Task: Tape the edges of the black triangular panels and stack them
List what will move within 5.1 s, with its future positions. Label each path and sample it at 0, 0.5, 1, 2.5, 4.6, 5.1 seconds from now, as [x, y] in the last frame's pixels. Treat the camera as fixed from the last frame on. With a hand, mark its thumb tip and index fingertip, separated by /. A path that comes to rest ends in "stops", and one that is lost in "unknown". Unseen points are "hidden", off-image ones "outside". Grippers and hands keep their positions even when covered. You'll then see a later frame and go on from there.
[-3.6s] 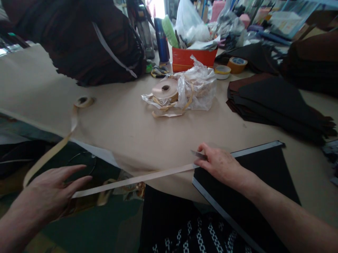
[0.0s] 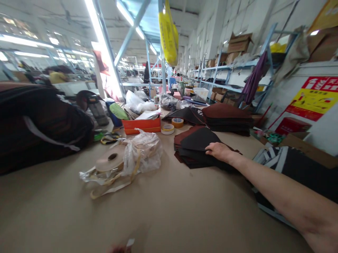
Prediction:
black triangular panel: [201, 139] [195, 155] [195, 206] [193, 210] stops
yellow-handled cutting blade: hidden [204, 177] [223, 252] [259, 206] [251, 200] [232, 215]
long beige tape strip: hidden [126, 243] outside [218, 243] outside outside
right hand: [207, 152]/[206, 152] [207, 177]/[204, 178] [221, 247]/[212, 247] [259, 216]/[261, 220] [239, 208]/[246, 212] [222, 226]/[226, 223]

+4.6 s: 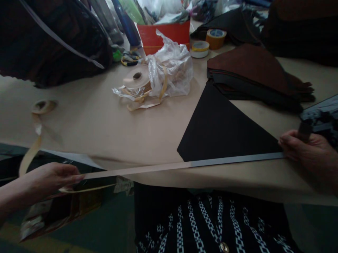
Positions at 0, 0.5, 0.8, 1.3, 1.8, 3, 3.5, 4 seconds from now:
black triangular panel: [219, 130] [219, 130] [219, 130] [219, 130] [219, 130] [217, 133] [246, 171] [248, 172]
yellow-handled cutting blade: [304, 131] [270, 139] [241, 146] [193, 156] [198, 177] [274, 130] [315, 195] [246, 155]
long beige tape strip: [177, 166] [170, 168] [136, 171] [170, 169] [181, 166] [132, 182] [133, 174] [140, 172]
left hand: [94, 166]/[77, 186] [83, 172]/[65, 187] [80, 169]/[65, 185] [159, 166]/[157, 168] [177, 164]/[175, 166] [188, 160]/[185, 165] [192, 163]/[188, 169] [207, 164]/[204, 171]
right hand: [279, 137]/[283, 143] [253, 145]/[255, 145] [191, 161]/[193, 164] [197, 160]/[197, 167] [194, 173]/[186, 158] [264, 136]/[268, 136] [316, 198]/[311, 189] [234, 168]/[227, 159]

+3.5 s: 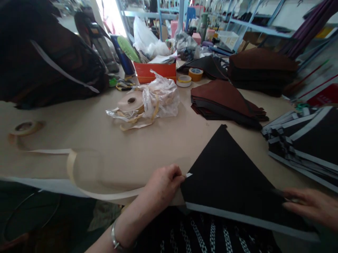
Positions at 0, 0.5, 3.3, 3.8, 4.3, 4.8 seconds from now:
yellow-handled cutting blade: [285, 197] [226, 166] [229, 120] [229, 121] [219, 126] [191, 197]
long beige tape strip: [127, 195] [134, 192] [178, 209] [169, 217] [162, 214] [174, 198]
left hand: [183, 178]/[180, 184] [196, 177]/[195, 184] unknown
right hand: [286, 199]/[282, 192] [218, 178]/[212, 171] [226, 129]/[228, 128] [226, 129]/[229, 128] [217, 136]/[218, 140] [187, 195]/[189, 200]

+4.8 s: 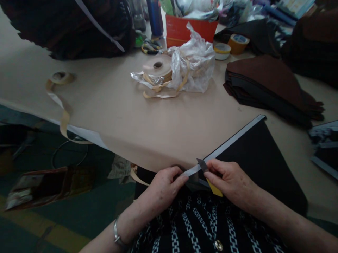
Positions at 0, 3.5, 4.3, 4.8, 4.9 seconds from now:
black triangular panel with brown back: [264, 77] [273, 65] [335, 18] [248, 125] [229, 130]
yellow-handled cutting blade: [209, 176] hidden outside [267, 43] [232, 75]
long beige tape strip: [190, 172] hidden [186, 115] [163, 109] [159, 112]
right hand: [206, 173]/[205, 179] [268, 92]/[265, 88] outside [289, 44]/[288, 47] [244, 73]/[241, 76]

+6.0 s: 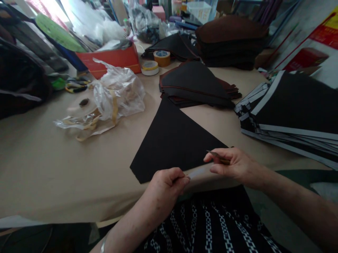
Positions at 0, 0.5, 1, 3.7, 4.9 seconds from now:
yellow-handled cutting blade: [219, 157] [225, 144] [238, 143] hidden [145, 181]
long beige tape strip: [198, 174] [199, 164] [197, 162] [138, 184] [72, 208]
left hand: [188, 180]/[183, 191] [183, 174]/[175, 185] [169, 171]/[159, 183] [8, 222]/[0, 235] [129, 186]/[128, 186]
right hand: [212, 167]/[208, 163] [218, 153]/[221, 155] [235, 151]/[235, 155] unknown

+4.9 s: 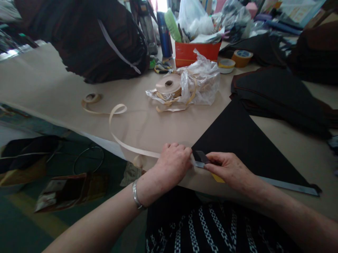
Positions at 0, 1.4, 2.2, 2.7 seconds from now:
black triangular panel with brown back: [243, 144] [243, 144] [251, 176] [271, 185]
yellow-handled cutting blade: [207, 164] [275, 155] [307, 225] [257, 164]
long beige tape strip: [153, 155] [160, 159] [169, 158] [237, 172]
left hand: [190, 160]/[188, 160] [197, 165]/[192, 171] [214, 165]/[212, 169] [237, 174]/[228, 176]
right hand: [205, 167]/[202, 166] [270, 154]/[267, 157] [301, 228]/[299, 234] [248, 175]/[244, 172]

